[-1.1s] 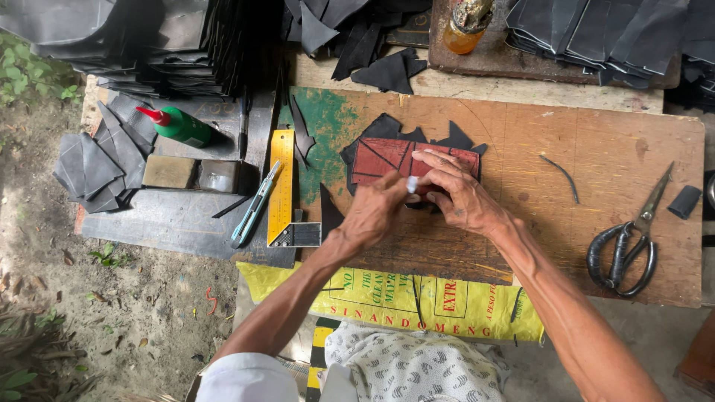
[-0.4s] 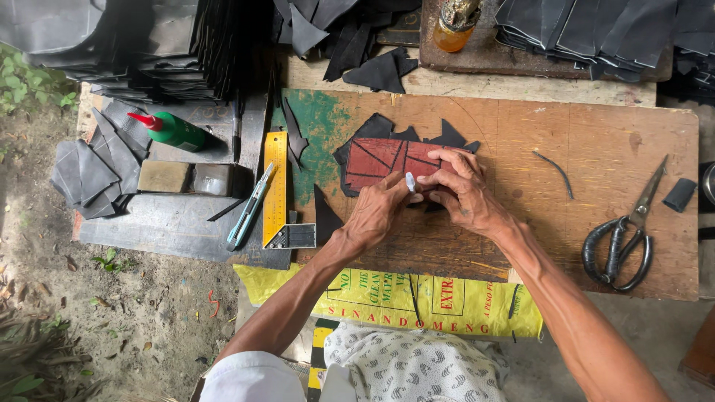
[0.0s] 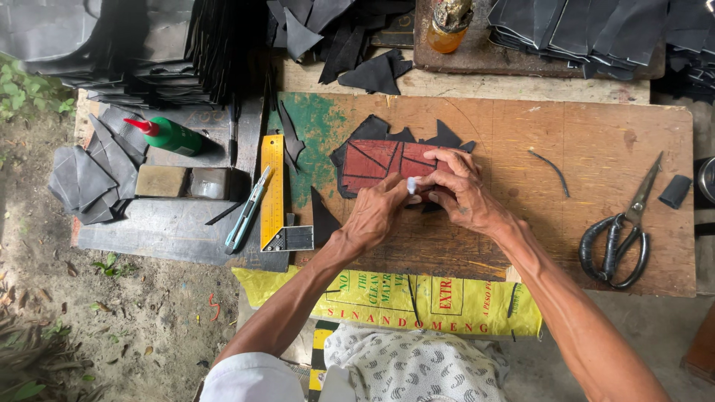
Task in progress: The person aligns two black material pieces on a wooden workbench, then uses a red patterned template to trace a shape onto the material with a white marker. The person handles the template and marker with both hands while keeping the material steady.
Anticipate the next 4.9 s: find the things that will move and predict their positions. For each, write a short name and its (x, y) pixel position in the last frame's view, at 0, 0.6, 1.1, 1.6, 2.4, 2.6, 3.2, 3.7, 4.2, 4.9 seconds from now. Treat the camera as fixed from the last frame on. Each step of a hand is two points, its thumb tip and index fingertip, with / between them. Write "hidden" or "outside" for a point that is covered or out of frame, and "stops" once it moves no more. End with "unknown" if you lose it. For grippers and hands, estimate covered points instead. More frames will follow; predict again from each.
white marker pen: (411, 185) (428, 198) (423, 185) (422, 182) (433, 187) (431, 185) (460, 192) (457, 189) (445, 184) (437, 192)
left hand: (409, 203)/(418, 182) (413, 205)/(426, 195) (424, 200)/(422, 191) (421, 198)/(421, 188) (425, 200)/(430, 189) (428, 200)/(426, 190) (444, 210)/(455, 199) (441, 208)/(456, 197) (436, 202)/(442, 197) (437, 204)/(448, 199)
right hand: (433, 200)/(422, 187) (436, 197)/(425, 186) (445, 207)/(430, 191) (441, 214)/(432, 192) (442, 214)/(436, 198) (443, 216)/(435, 199) (457, 204)/(443, 193) (459, 208)/(431, 191) (461, 201)/(435, 191) (460, 202)/(437, 193)

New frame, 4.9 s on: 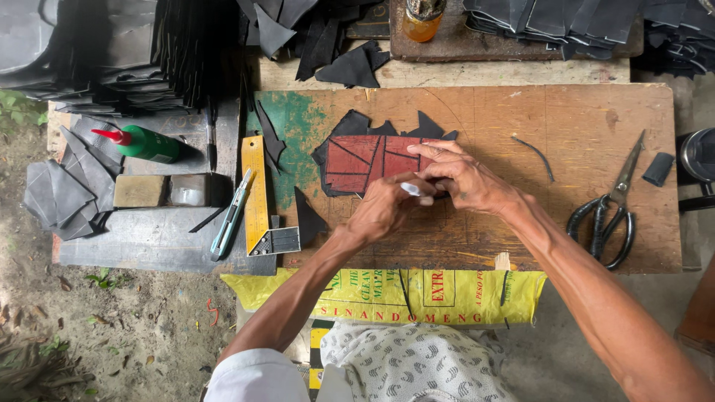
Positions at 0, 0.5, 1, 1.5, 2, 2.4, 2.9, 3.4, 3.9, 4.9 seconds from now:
red patterned template: (389, 165) (388, 166) (388, 165) (388, 165) (388, 171) (381, 179) (554, 183) (542, 190) stops
white marker pen: (411, 190) (459, 157) (472, 172) (476, 167) (292, 96) (261, 129) (252, 127) (284, 119) stops
left hand: (423, 197)/(434, 192) (456, 177)/(451, 171) (439, 177)/(451, 176) (453, 174)/(457, 173) (308, 125)/(298, 140) (294, 144)/(277, 151) (289, 140)/(274, 155) (306, 151)/(296, 150) (313, 136)/(305, 127) (396, 159)/(382, 123)
right hand: (448, 193)/(424, 186) (413, 205)/(402, 192) (416, 206)/(407, 191) (415, 199)/(407, 185) (411, 190)/(403, 160) (407, 197)/(393, 145) (568, 190)/(582, 163) (536, 189)/(548, 165) (469, 183)/(476, 158) (416, 166)/(430, 128)

